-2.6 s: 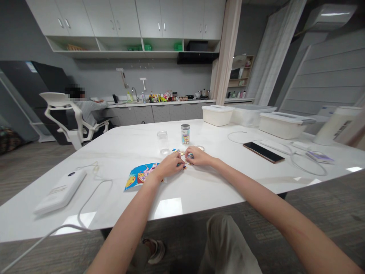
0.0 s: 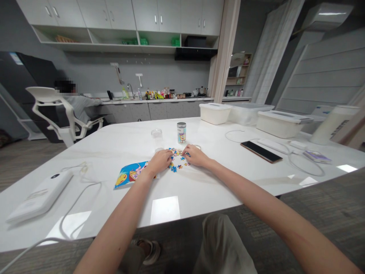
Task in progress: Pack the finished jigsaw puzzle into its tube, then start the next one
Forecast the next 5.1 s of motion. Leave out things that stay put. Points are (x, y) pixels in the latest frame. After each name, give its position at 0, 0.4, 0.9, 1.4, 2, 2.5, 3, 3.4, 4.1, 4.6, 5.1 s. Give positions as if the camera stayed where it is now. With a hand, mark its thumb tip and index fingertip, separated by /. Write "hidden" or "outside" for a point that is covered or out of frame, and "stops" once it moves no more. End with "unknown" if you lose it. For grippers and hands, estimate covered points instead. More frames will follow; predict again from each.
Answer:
left hand: (170, 158)/(174, 157) (169, 156)/(173, 155) (166, 156)/(168, 155) (169, 158)/(172, 155) (170, 159)/(174, 158) (171, 161)/(175, 158) (170, 160)/(175, 158) (171, 159)/(173, 158) (160, 148)/(147, 145) (162, 156)/(160, 154) (179, 161)/(182, 159)
right hand: (185, 155)/(182, 156) (185, 155)/(182, 156) (182, 155)/(178, 154) (185, 154)/(180, 152) (183, 154)/(181, 155) (186, 154)/(182, 155) (188, 151)/(184, 152) (196, 150)/(191, 147) (185, 150)/(184, 147) (187, 145)/(180, 147) (188, 147)/(183, 149)

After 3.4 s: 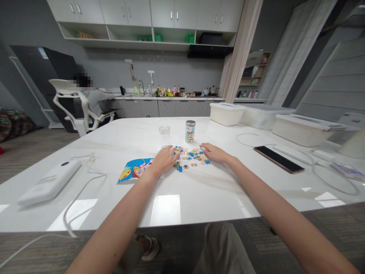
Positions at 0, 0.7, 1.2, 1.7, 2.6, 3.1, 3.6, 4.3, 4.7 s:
pile of colorful jigsaw puzzle pieces: (189, 158) (182, 158) (183, 158) (190, 159) stops
left hand: (177, 157)/(179, 156) (166, 145)/(153, 141) (168, 154)/(166, 151) (185, 161)/(188, 158) (188, 159)/(188, 161) (187, 159)/(187, 160) (185, 155)/(188, 155) (181, 154)/(184, 153) (182, 155)/(184, 157)
right hand: (203, 150)/(199, 147) (193, 150)/(191, 146) (194, 144)/(187, 146) (195, 146)/(190, 149) (199, 156)/(191, 154) (199, 156)/(192, 156) (198, 155)/(191, 155) (202, 151)/(196, 150) (205, 151)/(199, 151)

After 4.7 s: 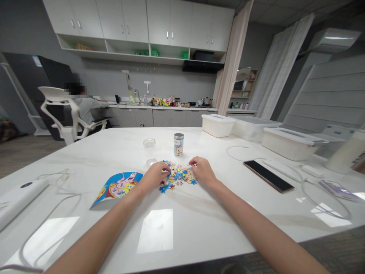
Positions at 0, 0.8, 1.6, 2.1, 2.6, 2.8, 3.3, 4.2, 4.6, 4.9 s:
left hand: (168, 172)/(171, 173) (168, 172)/(170, 171) (170, 174)/(173, 172) (176, 177)/(177, 176) (174, 177)/(177, 177) (174, 177)/(176, 177) (174, 177)/(176, 176) (175, 178)/(177, 176) (174, 177)/(176, 175) (172, 172)/(172, 175)
right hand: (194, 166)/(188, 166) (188, 165)/(186, 167) (187, 168)/(183, 167) (183, 173)/(178, 174) (185, 173)/(180, 174) (184, 173)/(179, 175) (185, 173)/(179, 175) (185, 172)/(179, 171) stops

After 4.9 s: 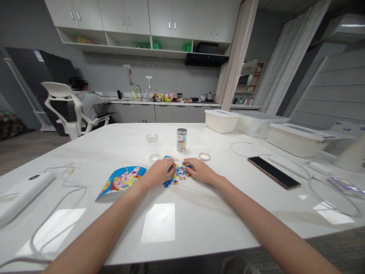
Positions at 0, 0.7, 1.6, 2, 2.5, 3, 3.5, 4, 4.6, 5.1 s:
left hand: (175, 168)/(175, 170) (179, 173)/(185, 170) (180, 173)/(185, 174) (179, 173)/(182, 175) (179, 173)/(183, 175) (179, 173)/(182, 174) (177, 168)/(179, 166) (178, 167)/(179, 168) (176, 161)/(175, 161) (173, 166)/(173, 165)
right hand: (186, 168)/(182, 164) (186, 166)/(183, 166) (186, 167)/(181, 164) (186, 168)/(181, 167) (188, 167)/(186, 166) (190, 166)/(186, 167) (197, 160)/(192, 161) (194, 162)/(190, 162) (195, 164)/(192, 164) (196, 165)/(192, 164)

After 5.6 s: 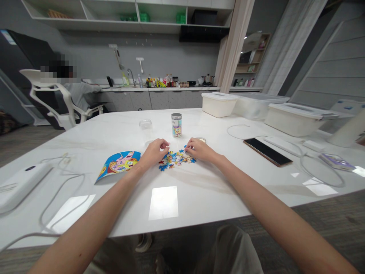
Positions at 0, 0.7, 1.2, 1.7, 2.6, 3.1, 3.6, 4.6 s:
left hand: (168, 148)/(168, 148) (170, 151)/(172, 151) (178, 159)/(179, 161) (175, 158)/(178, 159) (177, 157)/(178, 159) (171, 148)/(172, 151) (171, 152)/(175, 155) (169, 151)/(173, 150)
right hand: (186, 150)/(185, 151) (189, 148)/(185, 149) (189, 149)/(185, 151) (188, 156)/(187, 156) (185, 154)/(182, 156) (180, 157)/(176, 157) (182, 154)/(181, 157) (184, 152)/(182, 155)

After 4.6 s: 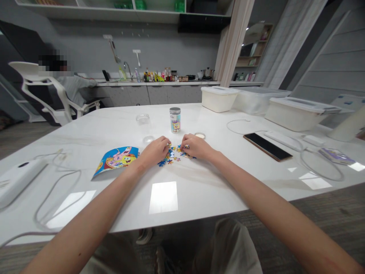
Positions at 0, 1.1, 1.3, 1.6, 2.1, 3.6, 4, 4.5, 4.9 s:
left hand: (167, 146)/(171, 145) (169, 147)/(173, 146) (178, 151)/(179, 150) (177, 152)/(176, 155) (175, 153)/(173, 156) (175, 153)/(170, 158) (175, 151)/(174, 151) stops
right hand: (183, 148)/(181, 150) (186, 156)/(183, 150) (183, 153)/(183, 151) (186, 157)/(184, 153) (186, 156)/(186, 154) (193, 156)/(193, 155) (193, 156)/(193, 154) (191, 155)/(192, 153) (189, 152)/(189, 156)

